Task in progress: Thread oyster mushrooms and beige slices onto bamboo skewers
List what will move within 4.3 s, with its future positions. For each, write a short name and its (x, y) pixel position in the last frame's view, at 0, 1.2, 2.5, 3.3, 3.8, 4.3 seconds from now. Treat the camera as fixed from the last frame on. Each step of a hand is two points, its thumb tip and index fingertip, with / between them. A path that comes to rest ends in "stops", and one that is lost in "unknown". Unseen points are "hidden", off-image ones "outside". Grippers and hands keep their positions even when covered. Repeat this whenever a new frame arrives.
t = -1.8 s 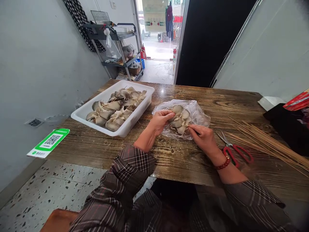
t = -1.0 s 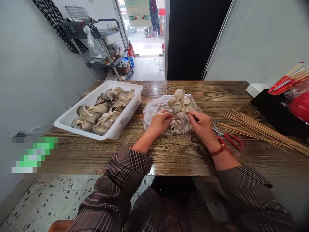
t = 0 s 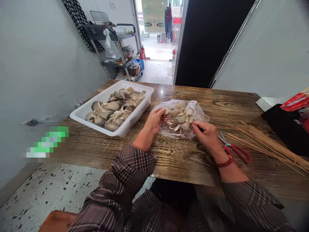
oyster mushroom skewer: (182, 115) (177, 120) (194, 106) (190, 109) (178, 119) (179, 119)
thin beige mushroom slice: hidden hidden (172, 126) (170, 110) (165, 107) (168, 107)
left hand: (168, 110)/(167, 111) (170, 112)/(166, 114) (176, 119)/(175, 119) (172, 111)/(171, 114) (168, 109)/(165, 111) (170, 109)/(168, 111)
right hand: (193, 126)/(189, 125) (188, 129)/(185, 129) (203, 119)/(198, 119) (198, 122)/(194, 123) (191, 128)/(187, 128) (191, 128)/(187, 127)

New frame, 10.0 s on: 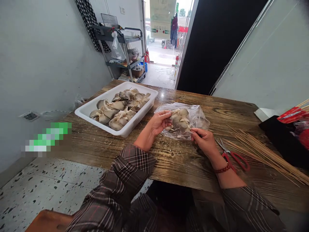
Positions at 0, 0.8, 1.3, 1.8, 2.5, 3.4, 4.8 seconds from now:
left hand: (173, 114)/(171, 114) (172, 113)/(170, 113) (171, 109)/(173, 110) (176, 114)/(172, 114) (177, 116)/(171, 117) (175, 114)/(173, 111) (174, 110)/(176, 110)
right hand: (190, 132)/(188, 134) (191, 132)/(187, 132) (191, 132)/(187, 132) (191, 132)/(187, 131) (190, 132)/(187, 132) (192, 130)/(187, 129) (195, 129)/(190, 128)

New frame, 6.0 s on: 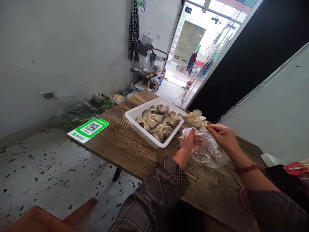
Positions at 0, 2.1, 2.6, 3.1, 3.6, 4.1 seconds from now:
oyster mushroom skewer: (196, 121) (167, 113) (172, 115) stops
right hand: (209, 128)/(206, 128) (167, 118)/(166, 121) (179, 120)/(183, 113) (181, 120)/(182, 118) (233, 147)/(230, 143) (201, 167)/(196, 160)

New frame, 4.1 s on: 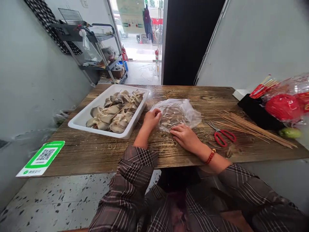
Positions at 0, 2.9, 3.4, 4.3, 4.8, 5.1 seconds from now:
skewer of large oyster mushrooms: hidden (107, 99) (140, 101) (183, 107) (185, 109) (197, 90)
left hand: (161, 114)/(162, 114) (111, 84)/(114, 86) (166, 112)/(165, 114) (171, 106)/(170, 106) (185, 100)/(181, 100) (172, 101)/(171, 101)
right hand: (173, 136)/(169, 132) (183, 134)/(179, 129) (193, 127)/(190, 119) (198, 127)/(191, 128) (191, 120)/(186, 120) (201, 103)/(195, 105)

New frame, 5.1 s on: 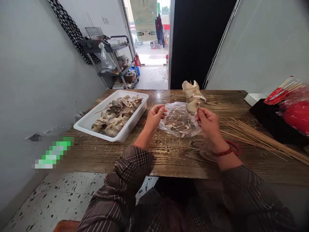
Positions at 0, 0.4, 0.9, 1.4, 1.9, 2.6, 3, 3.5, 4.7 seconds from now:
skewer of large oyster mushrooms: (193, 97) (186, 104) (183, 108) (177, 113) (169, 122) stops
small oyster mushroom cap: hidden (172, 125) (169, 126) (160, 112) (156, 110) (159, 111) stops
left hand: (166, 108)/(166, 107) (172, 129)/(170, 127) (165, 127)/(168, 126) (160, 112)/(159, 115) (155, 110)/(154, 112) (158, 111)/(158, 115) (159, 111)/(159, 115) (161, 112)/(159, 114) (162, 112)/(163, 113)
right hand: (196, 111)/(191, 113) (192, 115)/(188, 115) (190, 118)/(185, 118) (185, 123)/(181, 122) (179, 130)/(176, 130) (179, 129)/(177, 129) (179, 128)/(177, 128) (179, 129)/(177, 128) (178, 128)/(175, 130)

